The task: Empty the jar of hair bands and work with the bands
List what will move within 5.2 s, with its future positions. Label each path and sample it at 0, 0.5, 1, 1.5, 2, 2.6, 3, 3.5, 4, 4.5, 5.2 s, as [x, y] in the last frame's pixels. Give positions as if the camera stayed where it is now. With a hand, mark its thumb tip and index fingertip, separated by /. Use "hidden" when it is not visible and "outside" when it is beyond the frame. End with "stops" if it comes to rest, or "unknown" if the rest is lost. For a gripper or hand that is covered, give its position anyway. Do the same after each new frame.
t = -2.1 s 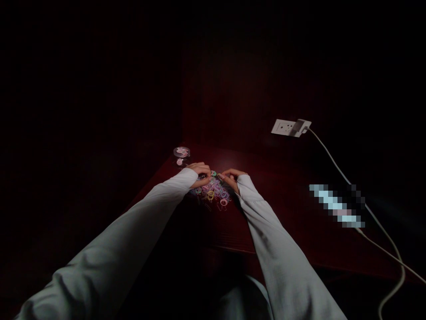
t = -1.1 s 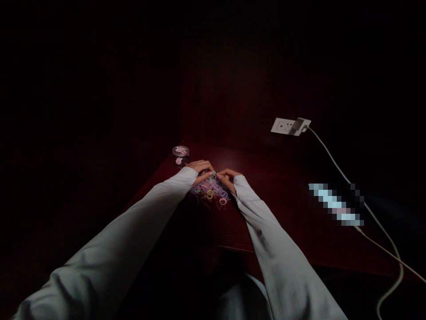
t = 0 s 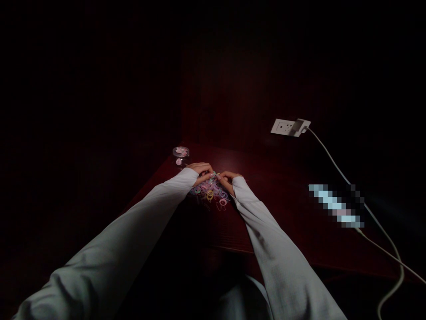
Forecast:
thin pink hair band: hidden hidden hidden [216, 173] [217, 173] [220, 172] [222, 171] [227, 170] hidden hidden [221, 175]
right hand: [216, 176]/[218, 182] [216, 176]/[218, 182] [217, 176]/[217, 181] [218, 177]/[219, 182] [220, 177]/[220, 181] [227, 171]/[226, 176] [230, 170]/[230, 175] [231, 166]/[227, 170] [216, 176]/[215, 176] [217, 175]/[216, 178] [221, 173]/[221, 177]

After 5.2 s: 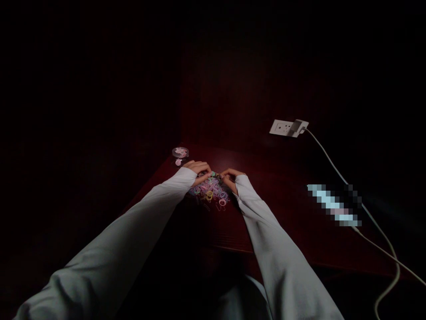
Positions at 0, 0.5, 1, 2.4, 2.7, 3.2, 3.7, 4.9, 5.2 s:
thin pink hair band: [220, 175] [242, 177] [239, 177] hidden hidden hidden hidden hidden hidden
right hand: [221, 174]/[221, 177] [247, 176]/[246, 180] [246, 174]/[247, 176] [221, 176]/[218, 177] [221, 176]/[219, 178] [220, 176]/[218, 177] [219, 177]/[218, 178] [218, 184]/[217, 180] [218, 183]/[219, 180]

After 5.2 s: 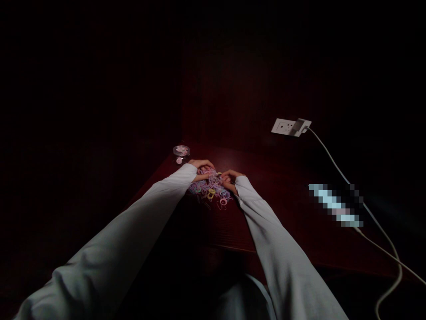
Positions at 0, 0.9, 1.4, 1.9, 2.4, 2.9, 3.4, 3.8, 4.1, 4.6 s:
right hand: [219, 181]/[220, 179] [218, 175]/[220, 173] [218, 177]/[216, 176] [216, 184]/[218, 182] [217, 176]/[220, 177] [216, 175]/[219, 177] [217, 174]/[217, 176] [220, 171]/[219, 176] stops

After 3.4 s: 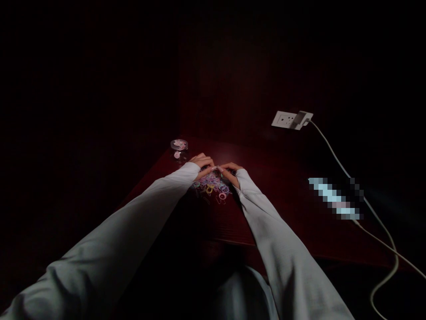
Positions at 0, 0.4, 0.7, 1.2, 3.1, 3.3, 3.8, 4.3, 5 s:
thin pink hair band: [218, 167] [218, 167] [221, 166] [219, 168] hidden [243, 161] [238, 168] hidden hidden

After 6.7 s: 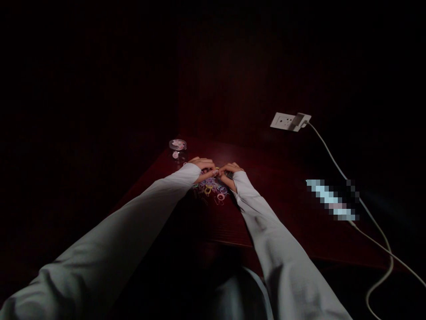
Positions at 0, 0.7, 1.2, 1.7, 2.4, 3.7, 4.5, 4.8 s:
left hand: [215, 171]/[213, 174] [214, 170]/[212, 174] [214, 169]/[212, 174] [213, 169]/[212, 173] [213, 171]/[211, 174] [212, 169]/[210, 172] [206, 162]/[202, 167] [206, 164]/[203, 169]

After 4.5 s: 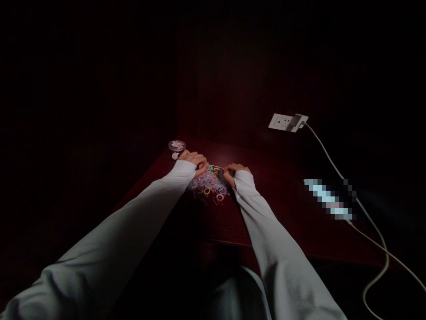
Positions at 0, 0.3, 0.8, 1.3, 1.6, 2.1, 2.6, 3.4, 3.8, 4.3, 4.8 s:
left hand: [205, 163]/[201, 168] [206, 165]/[202, 170] [210, 167]/[207, 171] [211, 168]/[208, 171] [212, 169]/[210, 172] [213, 170]/[212, 169] [213, 171]/[211, 172] [211, 166]/[209, 169] [207, 157]/[205, 160] [212, 165]/[209, 168] [212, 168]/[212, 169]
right hand: [224, 171]/[222, 174] [225, 171]/[221, 174] [223, 165]/[221, 171] [216, 170]/[215, 167] [214, 171]/[214, 171] [213, 172]/[215, 176] [213, 172]/[214, 176] [217, 173]/[218, 179] [220, 174]/[221, 178] [218, 174]/[219, 178] [215, 174]/[216, 177]

